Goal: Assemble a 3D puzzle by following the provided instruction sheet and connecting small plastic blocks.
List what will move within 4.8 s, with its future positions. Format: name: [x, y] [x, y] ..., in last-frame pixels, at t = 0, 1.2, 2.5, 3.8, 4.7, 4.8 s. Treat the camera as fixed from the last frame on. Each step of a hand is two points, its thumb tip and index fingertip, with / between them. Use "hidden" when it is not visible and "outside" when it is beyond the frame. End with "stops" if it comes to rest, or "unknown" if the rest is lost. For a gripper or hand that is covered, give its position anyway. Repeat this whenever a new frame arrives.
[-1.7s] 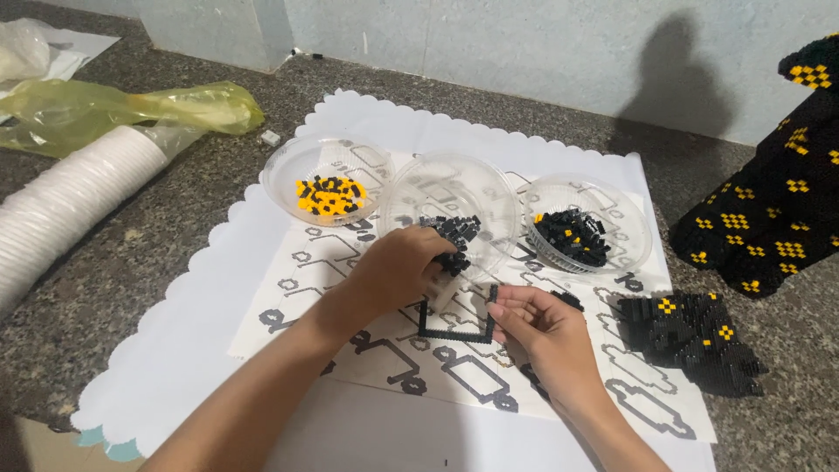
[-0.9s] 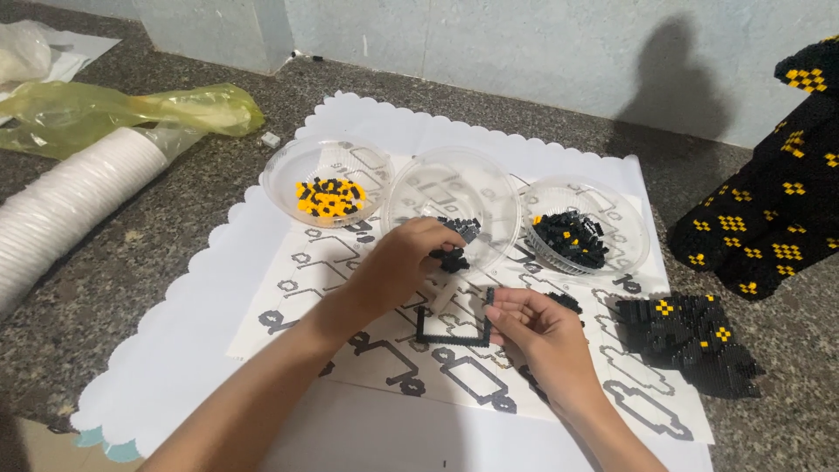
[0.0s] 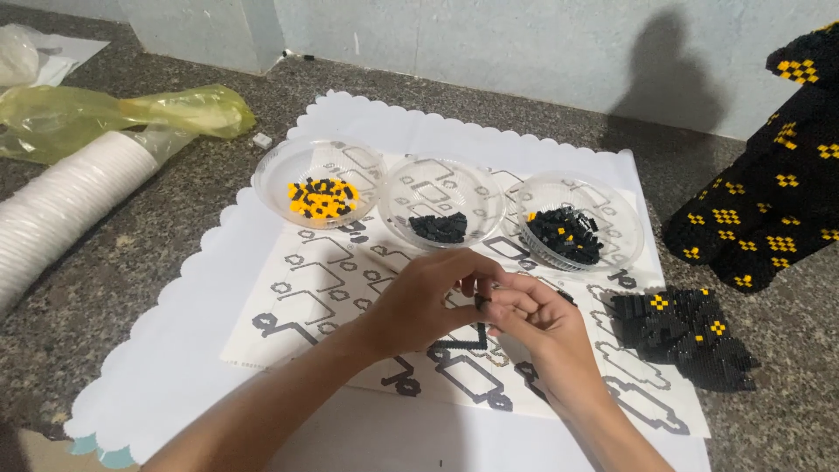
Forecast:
left hand: [499, 315]/[499, 284] [488, 296]/[485, 289] [468, 282]/[474, 285] [476, 292]/[484, 289] stops

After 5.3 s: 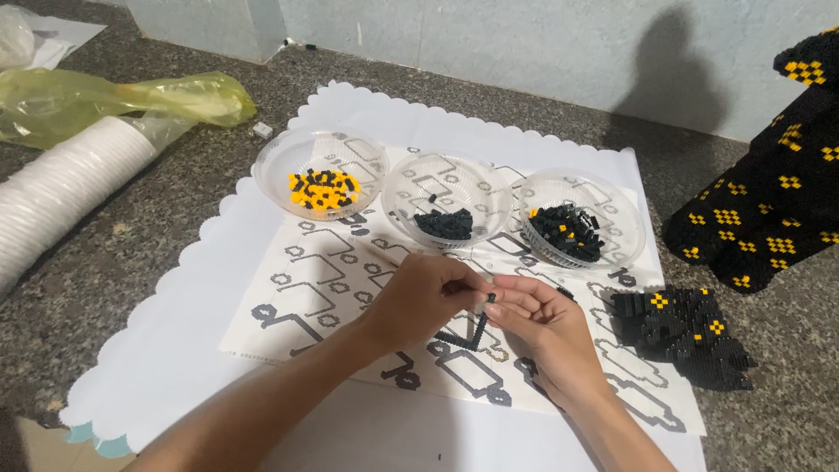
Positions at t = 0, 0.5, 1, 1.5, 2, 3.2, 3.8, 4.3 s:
small white plastic hammer: hidden hidden hidden hidden hidden [437, 281] [478, 280] [484, 277]
left hand: [481, 293]/[489, 292] [477, 296]/[489, 296] [477, 290]/[490, 287] [475, 280]/[490, 269] [471, 280]/[503, 277] [428, 278]/[422, 275] [462, 281]/[458, 289] [472, 276]/[481, 275]
right hand: [487, 313]/[490, 282] [490, 313]/[492, 280] [488, 312]/[494, 280] [491, 304]/[496, 274] [493, 303]/[502, 271] [483, 308]/[484, 289] [467, 341]/[491, 264] [462, 338]/[474, 286]

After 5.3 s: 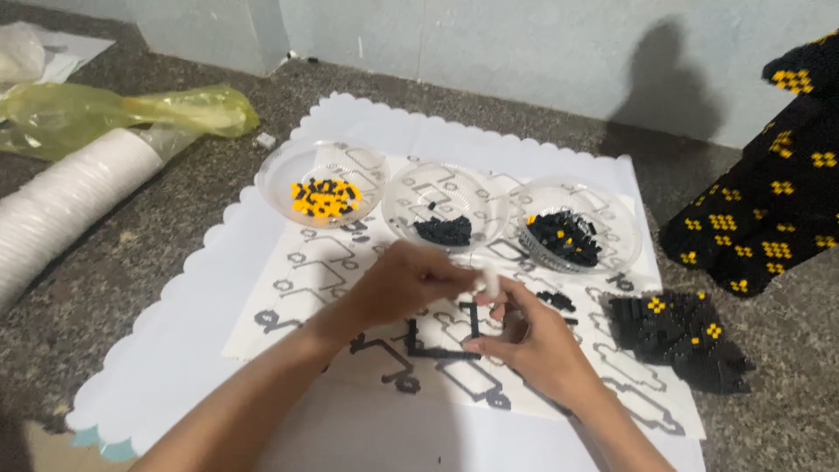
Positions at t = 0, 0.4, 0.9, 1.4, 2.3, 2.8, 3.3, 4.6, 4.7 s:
black block frame assembly: [444, 353] [442, 351] [443, 351] [444, 352] [458, 331] [462, 332] [463, 334] stops
small white plastic hammer: [482, 281] [481, 291] [479, 286] [472, 298] [373, 290] [319, 286] stops
left hand: [472, 283]/[477, 284] [476, 298]/[468, 310] [478, 289]/[473, 307] [466, 299]/[474, 304] [412, 223]/[414, 221] [434, 247]/[456, 232] [433, 227]/[441, 241] [502, 302]/[508, 284] [504, 293]/[512, 277]
right hand: [465, 345]/[480, 283] [465, 346]/[481, 282] [466, 345]/[480, 284] [467, 346]/[483, 281] [481, 320]/[489, 279] [486, 316]/[493, 281] [485, 316]/[490, 283] [513, 288]/[501, 293] [510, 290]/[500, 286]

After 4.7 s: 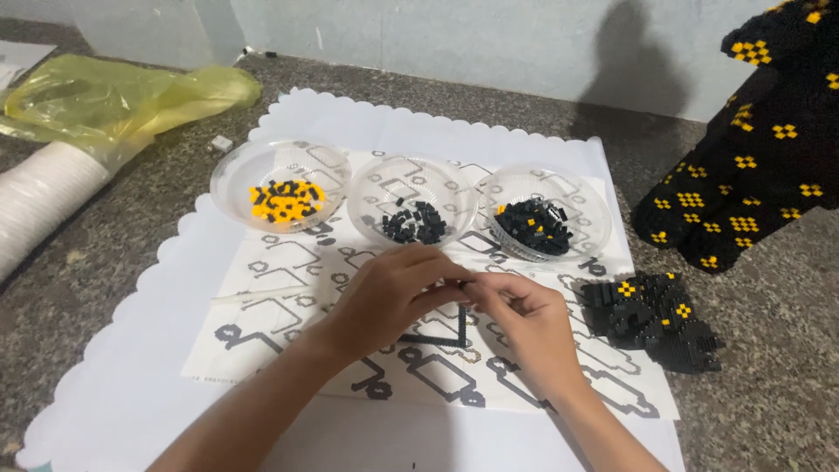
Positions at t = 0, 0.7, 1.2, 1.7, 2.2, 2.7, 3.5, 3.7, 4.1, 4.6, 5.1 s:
black block frame assembly: [435, 340] [464, 341] [458, 343] [452, 343] [461, 348] [461, 339] [465, 345] stops
tiny black block: [463, 285] [487, 294] [485, 288] hidden hidden hidden hidden hidden hidden hidden hidden
left hand: [465, 295]/[473, 277] [481, 298]/[488, 281] [481, 295]/[481, 278] [442, 249]/[447, 219] [488, 305]/[495, 293] [472, 291]/[479, 283] [474, 296]/[483, 286] stops
right hand: [475, 288]/[466, 285] [486, 304]/[483, 272] [501, 299]/[494, 286] [483, 313]/[480, 310] [486, 319]/[491, 290] [462, 354]/[481, 267] [495, 302]/[480, 284] stops

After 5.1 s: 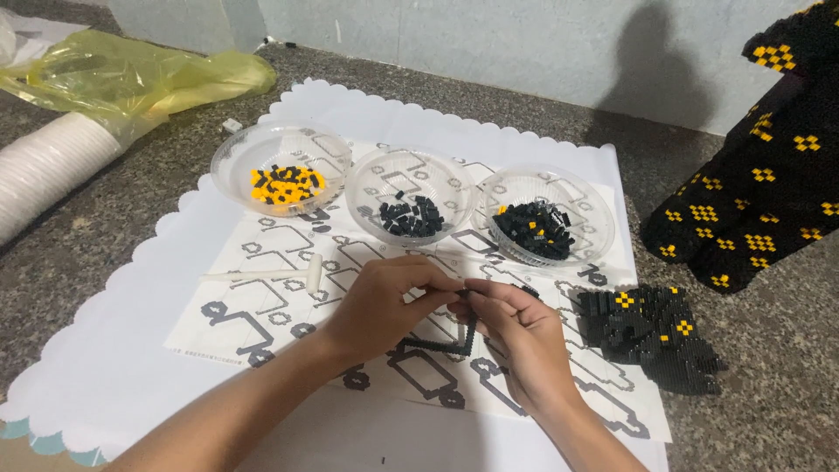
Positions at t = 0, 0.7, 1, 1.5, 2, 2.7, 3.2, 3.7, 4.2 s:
small white plastic hammer: [273, 275] [273, 275] [273, 275] [273, 275] [273, 275] [273, 275] [316, 262] [416, 270] [454, 267]
left hand: [452, 293]/[461, 284] [455, 292]/[464, 278] [455, 292]/[463, 279] [455, 292]/[465, 281] [457, 292]/[464, 279] [402, 262]/[400, 270] [334, 293]/[329, 284] [412, 273]/[410, 288] [434, 266]/[438, 276]
right hand: [474, 301]/[465, 283] [479, 298]/[473, 281] [478, 299]/[471, 281] [478, 299]/[470, 282] [478, 299]/[470, 282] [471, 301]/[464, 288] [452, 347]/[472, 271] stops

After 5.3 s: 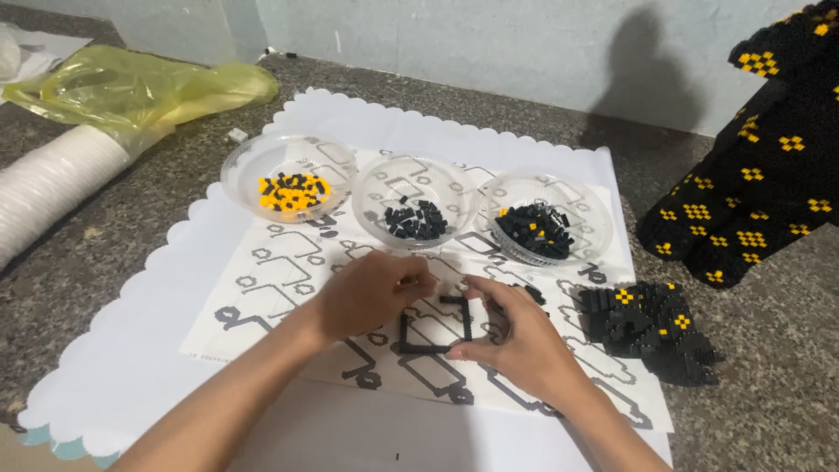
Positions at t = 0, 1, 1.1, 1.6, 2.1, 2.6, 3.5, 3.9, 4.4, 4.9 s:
black block frame assembly: [434, 347] [435, 338] [434, 339] [432, 336] [438, 333] [462, 308] [474, 304] [474, 304] [465, 310] [461, 314]
left hand: [433, 289]/[426, 292] [411, 272]/[420, 270] [429, 271]/[433, 270] [449, 287]/[455, 289] [453, 284]/[464, 284] [439, 283]/[444, 274] [434, 278]/[439, 268] [436, 278]/[439, 270] [421, 241]/[424, 240] [421, 244]/[396, 256]
right hand: [451, 353]/[466, 278] [449, 352]/[468, 266] [452, 343]/[471, 263] [456, 327]/[469, 305] [489, 303]/[477, 289] [512, 282]/[502, 275] [524, 271]/[511, 264] [523, 271]/[514, 263] [515, 277]/[506, 269] [508, 282]/[500, 274]

